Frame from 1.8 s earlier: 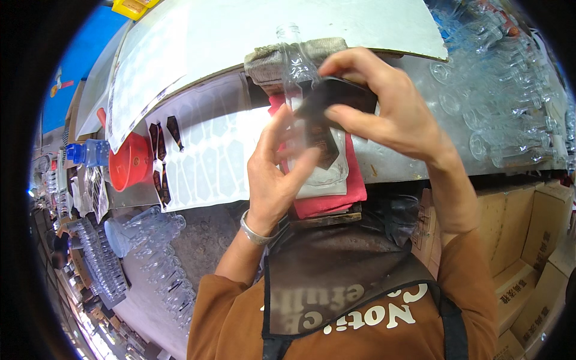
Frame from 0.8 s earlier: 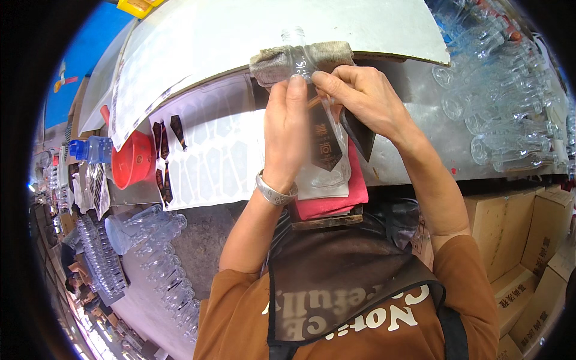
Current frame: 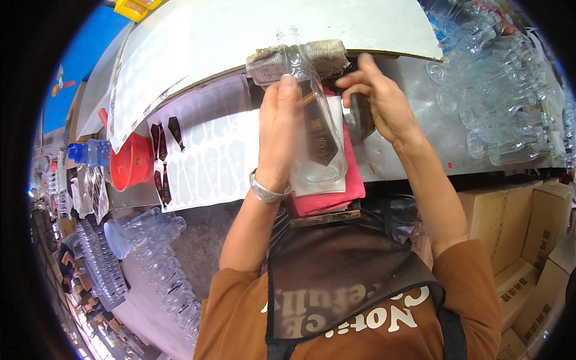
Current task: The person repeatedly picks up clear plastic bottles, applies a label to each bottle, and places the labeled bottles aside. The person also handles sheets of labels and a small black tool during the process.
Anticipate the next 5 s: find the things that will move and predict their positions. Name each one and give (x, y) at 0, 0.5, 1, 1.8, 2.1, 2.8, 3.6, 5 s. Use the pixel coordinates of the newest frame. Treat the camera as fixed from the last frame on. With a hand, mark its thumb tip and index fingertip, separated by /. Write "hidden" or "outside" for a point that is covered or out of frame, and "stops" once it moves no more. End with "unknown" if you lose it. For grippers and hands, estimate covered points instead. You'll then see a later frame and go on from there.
small black scraper: (359, 117) (323, 60) (321, 145) (305, 144) (299, 144) (344, 219) (393, 181) (396, 180)
white cover sheet: (148, 65) (148, 65) (148, 65) (148, 65) (148, 65) (148, 65) (148, 65) (128, 82)
left hand: (287, 81)/(299, 87) (313, 113)/(284, 85) (325, 180)/(269, 115) (323, 178)/(262, 118) (325, 179)/(264, 119) (328, 173)/(276, 116) (164, 108)/(136, 100) (117, 96)/(108, 105)
right hand: (356, 62)/(338, 88) (322, 51)/(311, 31) (326, 129)/(306, 123) (345, 187)/(331, 180) (313, 142)/(301, 123) (356, 202)/(344, 190) (381, 142)/(383, 127) (390, 133)/(390, 122)

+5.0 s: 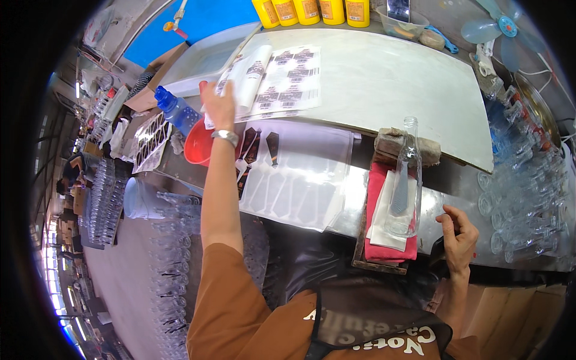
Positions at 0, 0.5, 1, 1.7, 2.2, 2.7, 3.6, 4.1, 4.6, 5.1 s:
small black scraper: (438, 252) (436, 252) (434, 252) (432, 255) (434, 258) (440, 235) (432, 230) (558, 221) (562, 212) (539, 223)
white cover sheet: (245, 76) (243, 82) (243, 80) (242, 81) (241, 69) (213, 46) (374, 185) (530, 135) hidden hidden
left hand: (233, 81)/(218, 82) (282, 85)/(267, 75) (282, 86)/(267, 77) (276, 76)/(264, 65) (232, 71)/(232, 71) (226, 46)/(229, 32) (249, 119)/(248, 113) (213, 110)/(194, 111) (206, 113)/(209, 116) (206, 98)/(204, 104)
right hand: (445, 217)/(447, 209) (441, 217)/(444, 209) (440, 218)/(441, 210) (437, 222)/(439, 213) (440, 225)/(442, 216) (439, 187)/(433, 170) (421, 181)/(409, 149) (560, 175)/(556, 157) (575, 184)/(570, 162) (553, 181)/(544, 162)

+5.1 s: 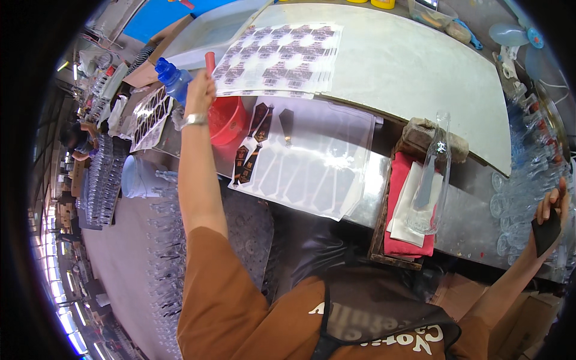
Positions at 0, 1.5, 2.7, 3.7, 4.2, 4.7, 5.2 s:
clear bottle: (431, 176) (428, 177) (423, 191) (420, 189) (427, 182) stops
small black scraper: (545, 232) hidden hidden (428, 232) (450, 199) (459, 157) (460, 138)
clear barcode label: hidden (263, 100) (424, 191) (422, 183) (426, 188) (427, 185) (434, 188)
left hand: (207, 72)/(205, 79) (261, 99)/(264, 95) (419, 203)/(434, 171) (416, 199)/(427, 170) (416, 198)/(427, 170) (407, 224)/(412, 161) (412, 224)/(391, 167)
right hand: (563, 196)/(557, 175) (423, 236)/(441, 198) (416, 229)/(436, 195) (427, 194)/(427, 181) (463, 190)/(454, 182) (459, 160)/(461, 141) (440, 163)/(440, 155)

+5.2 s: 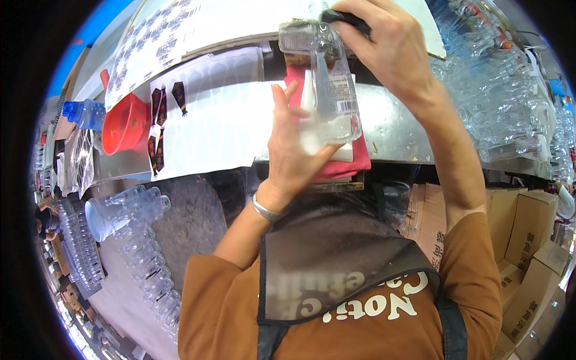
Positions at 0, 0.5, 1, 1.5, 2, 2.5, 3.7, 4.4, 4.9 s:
clear bottle: (331, 81) (324, 83) (322, 85) (201, 164) (160, 209) hidden hidden hidden hidden
clear bottle: hidden hidden hidden hidden hidden hidden (352, 81) (329, 82) (329, 82)
small black scraper: (347, 22) (323, 102) (352, 59) (429, 104) (436, 84) (436, 110) (390, 65) (367, 173) (392, 171)
clear barcode label: (340, 90) (322, 78) (320, 92) (198, 161) hidden hidden hidden hidden hidden
dark tie-shaped label: (179, 96) (179, 96) (179, 96) (179, 96) (179, 96) (179, 96) (179, 96) (179, 96) (187, 126)
left hand: (335, 141)/(268, 83) (311, 146)/(277, 88) (327, 13)/outside (143, 152)/(150, 123) (143, 204)/(140, 208) (151, 215)/(147, 204) (353, 97)/(335, 53) (300, 90)/(273, 63) (190, 150)/(171, 137)
right hand: (332, 58)/(328, 48) (341, 102)/(336, 88) (358, 76)/(357, 60) (440, 96)/(430, 76) (446, 75)/(435, 59) (445, 96)/(435, 84) (364, 8)/outside (360, 131)/(364, 103) (389, 126)/(382, 116)

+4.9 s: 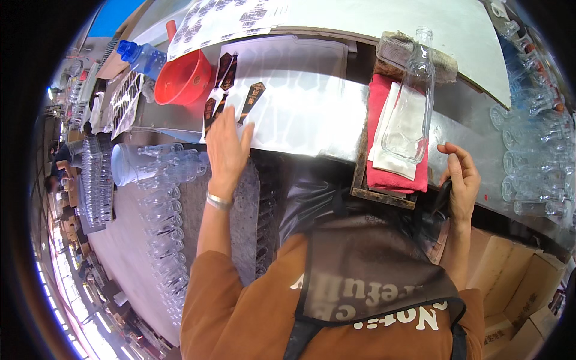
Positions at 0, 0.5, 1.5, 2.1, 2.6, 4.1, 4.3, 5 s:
small black scraper: (442, 198) (444, 197) (440, 154) (430, 126) (429, 177) (435, 89) (437, 68) (445, 124)
dark tie-shaped label: (252, 99) (279, 119) (415, 107) (409, 115) (407, 110) (407, 116) (409, 117) (403, 118)
left hand: (251, 124)/(234, 105) (288, 152)/(291, 132) (412, 130)/(419, 109) (411, 115)/(417, 73) (400, 128)/(385, 85) (403, 131)/(389, 91) (404, 134)/(390, 92) (400, 82)/(387, 74)
right hand: (450, 155)/(445, 145) (455, 153)/(449, 145) (446, 101)/(434, 93) (423, 74)/(419, 82) (424, 122)/(417, 109) (440, 88)/(436, 66) (439, 63)/(432, 42) (446, 77)/(430, 86)

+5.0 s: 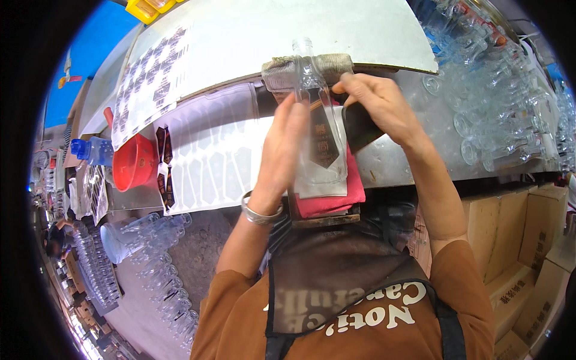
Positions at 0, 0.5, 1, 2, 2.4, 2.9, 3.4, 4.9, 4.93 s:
small black scraper: (362, 126) (354, 130) (357, 126) (334, 59) (364, 71) (353, 131) (355, 114) (366, 89) (373, 98)
left hand: (297, 107)/(293, 97) (316, 116)/(300, 89) (292, 91)/(303, 91) (304, 86)/(305, 85) (312, 78)/(302, 96) (296, 83)/(312, 91) (282, 93)/(298, 96) (317, 180)/(266, 126) (316, 180)/(266, 127)
right hand: (342, 78)/(337, 92) (311, 84)/(333, 104) (319, 76)/(327, 103) (334, 55)/(327, 40) (371, 57)/(360, 49) (316, 86)/(326, 103) (350, 73)/(335, 82) (363, 93)/(358, 78) (359, 110)/(353, 95)

